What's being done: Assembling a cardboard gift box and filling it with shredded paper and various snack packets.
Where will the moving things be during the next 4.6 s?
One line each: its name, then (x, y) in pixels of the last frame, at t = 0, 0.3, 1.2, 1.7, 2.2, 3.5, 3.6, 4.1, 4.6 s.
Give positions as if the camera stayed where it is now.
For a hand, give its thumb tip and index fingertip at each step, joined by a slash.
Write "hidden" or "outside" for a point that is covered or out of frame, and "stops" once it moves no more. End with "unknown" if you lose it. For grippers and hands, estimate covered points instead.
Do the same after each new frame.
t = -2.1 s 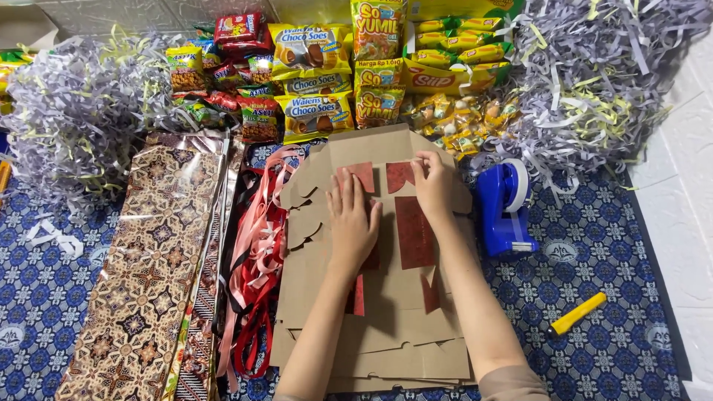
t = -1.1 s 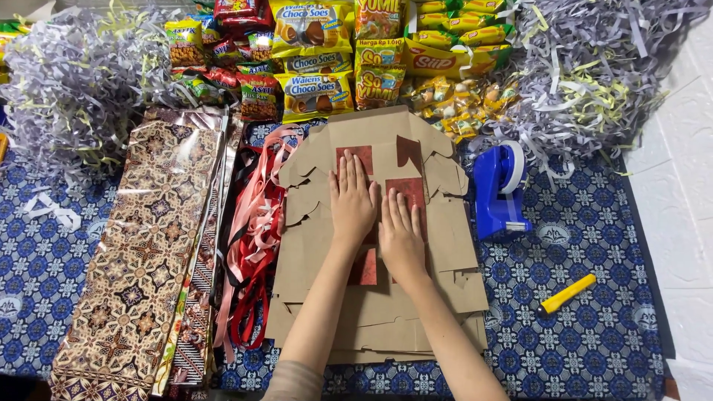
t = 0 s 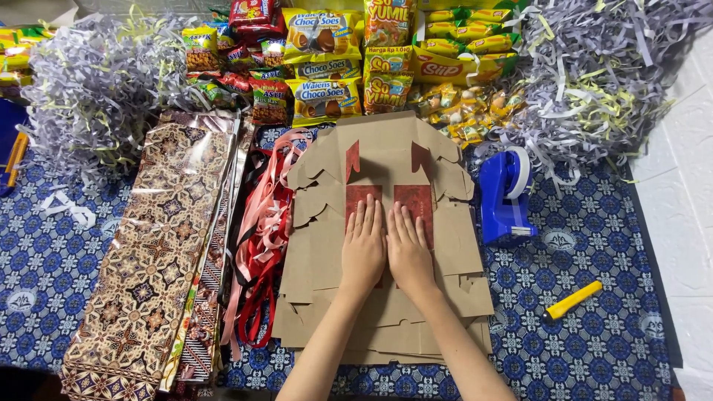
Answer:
left hand: (383, 232)/(379, 203) (384, 230)/(378, 203) (389, 232)/(380, 205) (386, 235)/(381, 205) (372, 170)/(358, 153) (387, 185)/(369, 161) stops
right hand: (387, 237)/(390, 210) (392, 255)/(388, 228) (429, 189)/(436, 164) (398, 194)/(410, 171) (397, 193)/(410, 170) (396, 194)/(409, 170) (396, 194)/(409, 170) (399, 215)/(401, 190) (393, 251)/(394, 229)

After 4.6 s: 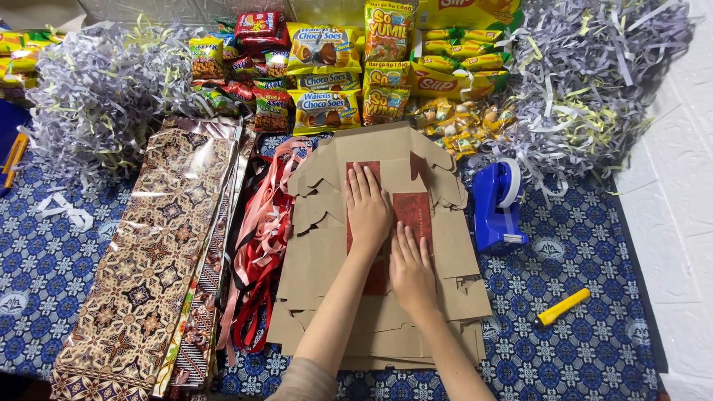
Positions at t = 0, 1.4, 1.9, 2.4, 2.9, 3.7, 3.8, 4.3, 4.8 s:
brown cardboard gift box with red outside: (389, 219) (380, 222) (381, 222) (386, 218) (392, 217) (393, 214) (393, 214) (398, 208) (397, 204)
left hand: (385, 193)/(367, 169) (333, 219)/(327, 182) (340, 215)/(328, 185) (337, 217)/(332, 193) (341, 217)/(335, 195) (346, 218)/(343, 199) (347, 219)/(344, 199) (367, 216)/(354, 189) (354, 208)/(352, 195)
right hand: (391, 256)/(393, 236) (393, 255)/(392, 229) (391, 259)/(385, 246) (357, 296)/(371, 282) (360, 267)/(364, 268) (358, 254)/(364, 253) (359, 250)/(364, 248) (366, 242)/(367, 238) (432, 233)/(441, 205)

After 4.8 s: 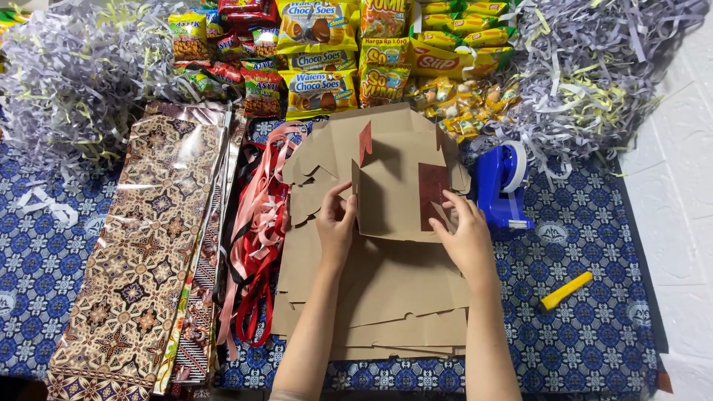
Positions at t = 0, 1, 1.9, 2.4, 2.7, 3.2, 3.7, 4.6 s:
brown cardboard gift box with red outside: (398, 193) (410, 199) (392, 188) (388, 191) (389, 192) (391, 189) (388, 185) (384, 180)
left hand: (352, 198)/(349, 184) (371, 203)/(358, 171) (357, 206)/(359, 178) (359, 206)/(362, 178) (356, 204)/(362, 177) (356, 204)/(363, 178) (353, 204)/(360, 177) (337, 204)/(344, 180)
right hand: (434, 222)/(443, 194) (466, 218)/(468, 198) (453, 213)/(463, 192) (437, 246)/(435, 243) (416, 233)/(406, 229) (450, 209)/(451, 187) (443, 204)/(453, 194) (434, 203)/(444, 189)

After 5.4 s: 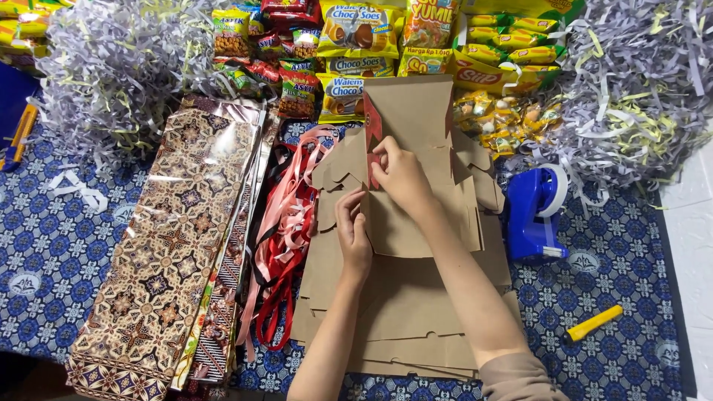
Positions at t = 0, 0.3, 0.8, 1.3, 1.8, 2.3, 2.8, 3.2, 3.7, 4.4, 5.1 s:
brown cardboard gift box with red outside: (412, 187) (420, 188) (424, 190) (425, 193) (426, 194) (426, 199) stops
left hand: (360, 215)/(362, 194) (359, 214)/(364, 193) (367, 214)/(364, 187) (370, 215)/(365, 188) (374, 211)/(371, 189) (379, 211)/(387, 193) (382, 210)/(385, 195) (378, 210)/(382, 194) (380, 210)/(385, 195) (380, 211)/(385, 195) (380, 210)/(374, 185)
right hand: (376, 167)/(378, 154) (378, 187)/(385, 176) (375, 195)/(382, 188) (380, 213)/(383, 208) (388, 222)/(378, 217) (457, 205)/(496, 169) (495, 209)/(489, 176) (500, 214)/(490, 184) (488, 211)/(487, 181) (488, 216)/(490, 174) (487, 205)/(493, 190)

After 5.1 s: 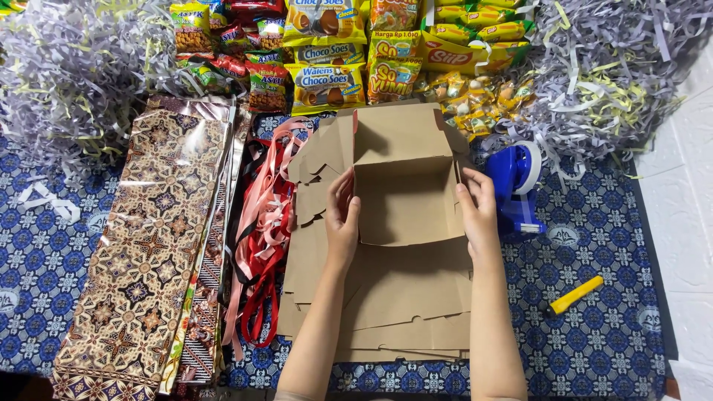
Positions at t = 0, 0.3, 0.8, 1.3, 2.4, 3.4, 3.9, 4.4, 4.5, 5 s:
handful of shredded paper: hidden hidden hidden hidden hidden outside outside outside outside (386, 200)
left hand: (356, 198)/(348, 173) (356, 199)/(351, 170) (346, 192)/(345, 167) (354, 193)/(347, 169) (307, 215)/(329, 230) (449, 248)/(439, 262) (437, 270)/(436, 278) (380, 274)/(391, 276) (376, 265)/(382, 255) (362, 216)/(347, 189)
right hand: (463, 185)/(468, 170) (460, 190)/(460, 177) (444, 190)/(448, 173) (448, 193)/(449, 176) (613, 124)/(620, 105) outside unknown

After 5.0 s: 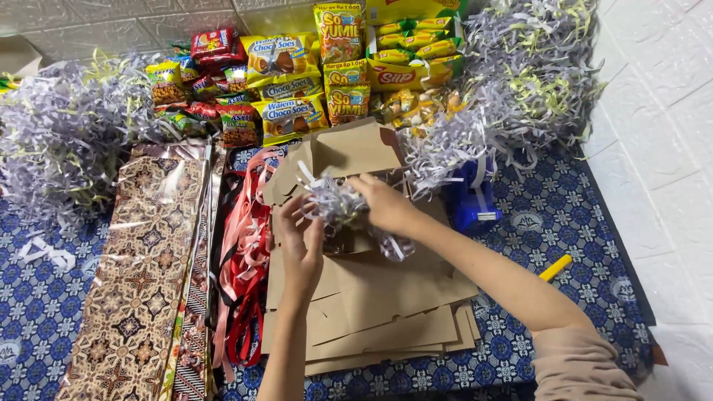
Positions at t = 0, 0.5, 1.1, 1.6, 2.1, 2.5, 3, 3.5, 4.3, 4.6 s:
handful of shredded paper: (348, 207) (373, 212) (374, 211) (371, 209) (365, 212) (365, 212) (362, 213) (364, 211) (358, 216) (353, 215)
left hand: (317, 220)/(301, 198) (364, 219)/(359, 196) (382, 228)/(383, 208) (377, 224)/(382, 203) (320, 221)/(327, 206) (353, 260)/(344, 242) (356, 223)/(353, 218) (359, 242)/(363, 209) (305, 206)/(308, 188) (299, 214)/(297, 193)
right hand: (356, 225)/(346, 183) (436, 191)/(407, 146) (587, 24)/(584, 33) (521, 103)/(547, 63) (563, 102)/(586, 55) (427, 269)/(398, 221) (374, 212)/(363, 188) (381, 230)/(364, 202) (397, 204)/(386, 191) (360, 221)/(345, 212)

